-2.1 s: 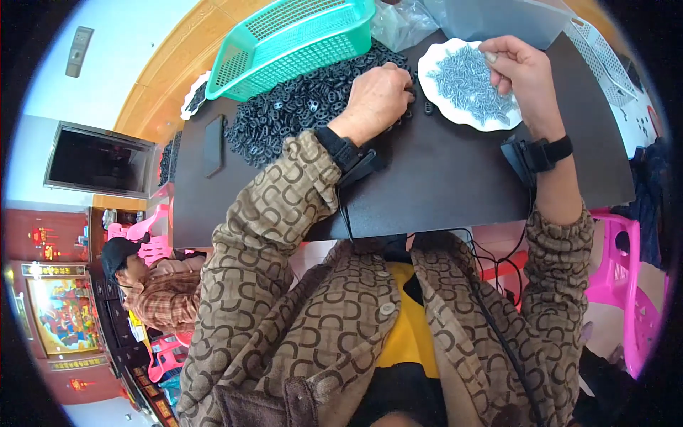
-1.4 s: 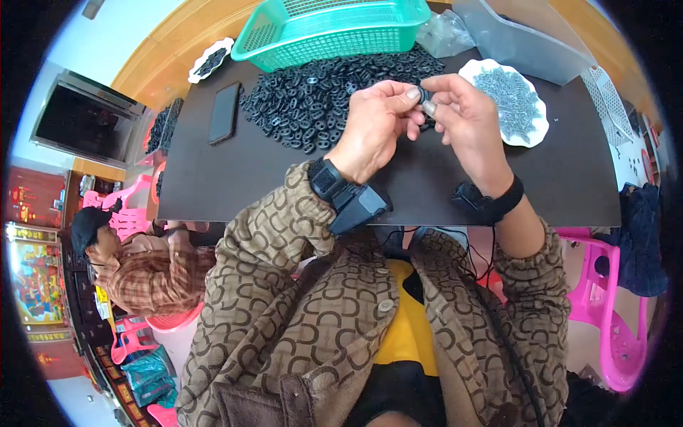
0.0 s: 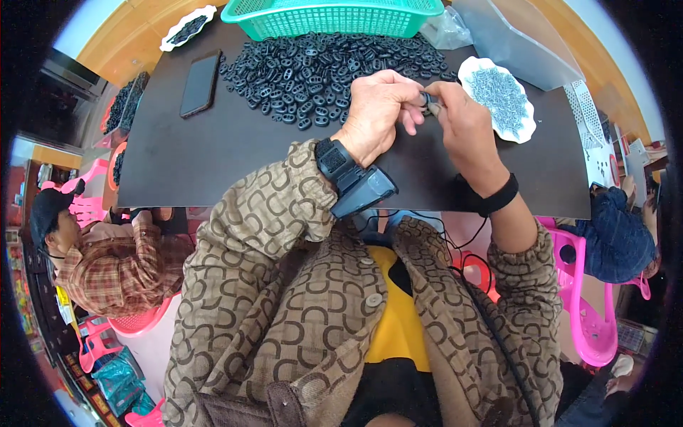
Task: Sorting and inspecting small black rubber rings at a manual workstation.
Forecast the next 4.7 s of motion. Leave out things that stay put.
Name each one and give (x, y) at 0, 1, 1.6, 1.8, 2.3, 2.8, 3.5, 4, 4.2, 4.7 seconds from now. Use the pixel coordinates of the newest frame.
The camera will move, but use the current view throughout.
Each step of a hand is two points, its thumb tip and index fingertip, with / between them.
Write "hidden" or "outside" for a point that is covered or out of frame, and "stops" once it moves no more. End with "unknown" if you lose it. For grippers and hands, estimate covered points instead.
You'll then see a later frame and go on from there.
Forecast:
black oval plastic cord-lock shell: (426, 101) (433, 107) (438, 116) stops
left hand: (416, 105)/(414, 102) (425, 116)/(425, 104) (429, 122)/(433, 112) (429, 125)/(434, 116) (432, 122)/(435, 119) (422, 111)/(435, 118) (430, 114)/(430, 125) (432, 115)/(434, 119) (426, 112)/(426, 119) (430, 116)/(431, 114)
right hand: (440, 114)/(431, 99) (438, 118)/(427, 98) (446, 130)/(446, 112) (447, 133)/(447, 117) (454, 128)/(446, 117) (451, 129)/(446, 119) (448, 127)/(442, 118) (452, 121)/(439, 105) (440, 119)/(441, 110) (443, 120)/(447, 110)

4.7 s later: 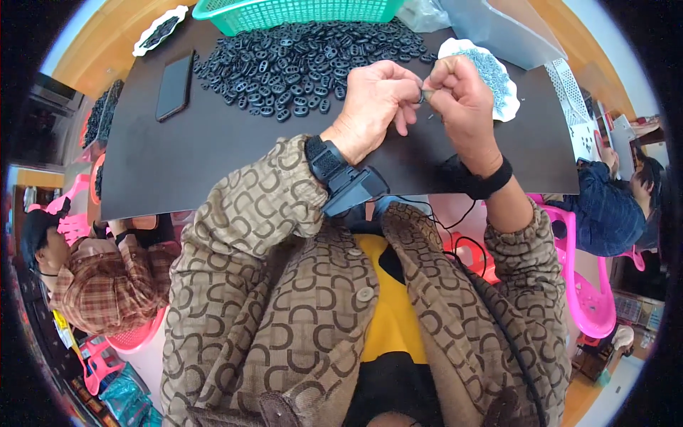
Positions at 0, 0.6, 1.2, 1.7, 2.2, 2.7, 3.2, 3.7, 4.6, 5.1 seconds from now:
black oval plastic cord-lock shell: (422, 96) (424, 96) (412, 101) (415, 94) (417, 102) (425, 108) (428, 113) hidden hidden hidden
left hand: (412, 98)/(413, 96) (412, 99)/(415, 95) (404, 104)/(412, 95) (406, 101)/(411, 88) (409, 106)/(418, 88) (416, 111)/(423, 86) (418, 113)/(431, 88) (400, 107)/(413, 96) (145, 135)/(138, 127) (176, 156)/(147, 147)
right hand: (427, 102)/(430, 91) (434, 109)/(426, 93) (427, 113)/(412, 96) (430, 105)/(423, 90) (435, 114)/(416, 97) (431, 127)/(424, 103) (422, 134)/(423, 113) (442, 120)/(438, 109) (328, 54)/(327, 41) (283, 44)/(282, 45)

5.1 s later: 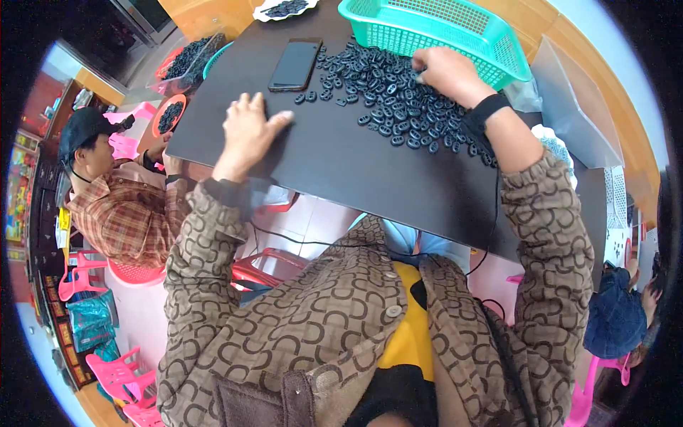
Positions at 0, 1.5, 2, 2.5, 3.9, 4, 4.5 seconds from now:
left hand: (286, 129)/(256, 107) (459, 97)/(457, 100) (448, 114)/(440, 107) (447, 110)/(444, 102) (415, 104)/(407, 95) (410, 122)/(401, 116) (455, 174)/(447, 170)
right hand: (421, 80)/(418, 80) (531, 184)/(528, 178) (523, 200)/(524, 189) (519, 218)/(516, 199) (492, 244)/(495, 227) (496, 250)/(499, 234) (504, 245)/(511, 229)

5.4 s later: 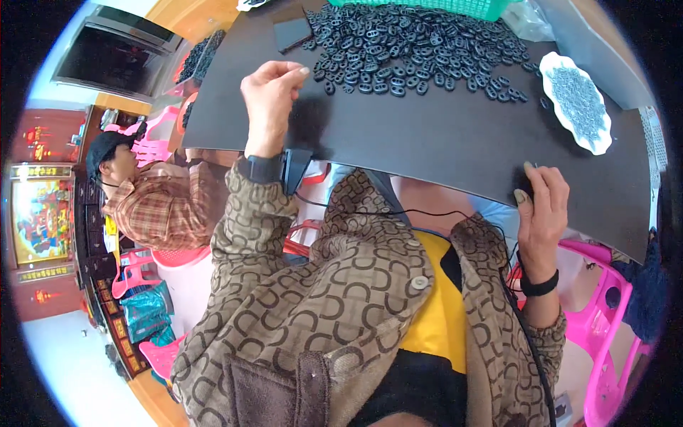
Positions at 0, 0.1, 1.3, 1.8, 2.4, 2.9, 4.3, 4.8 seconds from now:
small black plastic plunger: hidden hidden hidden hidden hidden outside (438, 8) (431, 5)
left hand: (302, 82)/(300, 82) (316, 100)/(313, 97) (327, 105)/(325, 95) (346, 111)/(345, 103) (343, 110)/(336, 103) (434, 14)/(443, 15) (431, 14)/(437, 9) (432, 16)/(435, 13)
right hand: (525, 204)/(529, 179) (535, 201)/(539, 176) (531, 197)/(540, 175) (528, 223)/(531, 210) (543, 212)/(544, 205) (480, 21)/(472, 20) (450, 17)/(444, 18) (452, 20)/(445, 19)

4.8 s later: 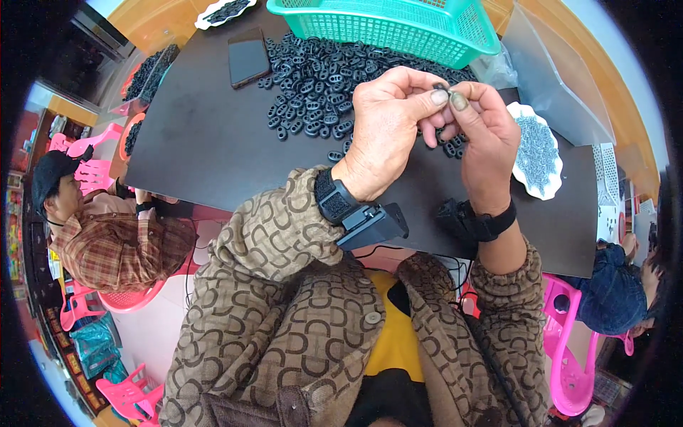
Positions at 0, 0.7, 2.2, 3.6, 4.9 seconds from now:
small black plastic plunger: (440, 88) (454, 102) hidden hidden hidden
left hand: (438, 101)/(440, 96) (447, 106)/(447, 112) (304, 44)/(313, 52) (402, 84)/(405, 93) (430, 108)/(431, 115)
right hand: (454, 106)/(446, 101) (465, 112)/(461, 107) (453, 132)/(448, 128) (436, 132)/(431, 122) (468, 110)/(457, 99)

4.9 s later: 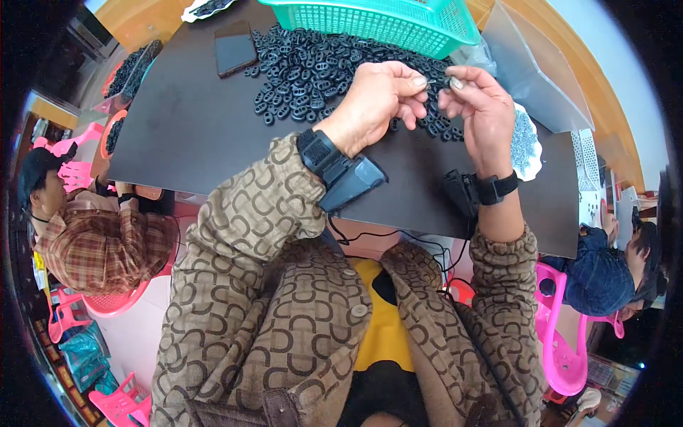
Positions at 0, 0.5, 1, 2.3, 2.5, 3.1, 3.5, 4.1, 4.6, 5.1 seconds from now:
small black plastic plunger: hidden (431, 83) (432, 85) hidden hidden hidden (460, 78) (469, 81) hidden hidden
black oval plastic cord-lock shell: (448, 81) (438, 83) (449, 83) (448, 78) (446, 78) (454, 80) (466, 81) (474, 80) (466, 82) (469, 87)
left hand: (418, 89)/(419, 96) (424, 90)/(427, 99) (423, 88)/(424, 96) (432, 83)/(436, 91) (430, 81)/(434, 88) (440, 84)/(441, 91) (454, 90)/(463, 78) (459, 95)/(455, 82) (450, 88)/(446, 85) (457, 97)/(450, 90)
right hand: (456, 92)/(444, 82) (442, 98)/(434, 86) (457, 96)/(441, 82) (454, 92)/(442, 92) (452, 90)/(441, 90) (460, 92)/(448, 94) (473, 95)/(457, 99) (480, 97)/(463, 97) (470, 99)/(458, 99) (475, 101)/(461, 106)

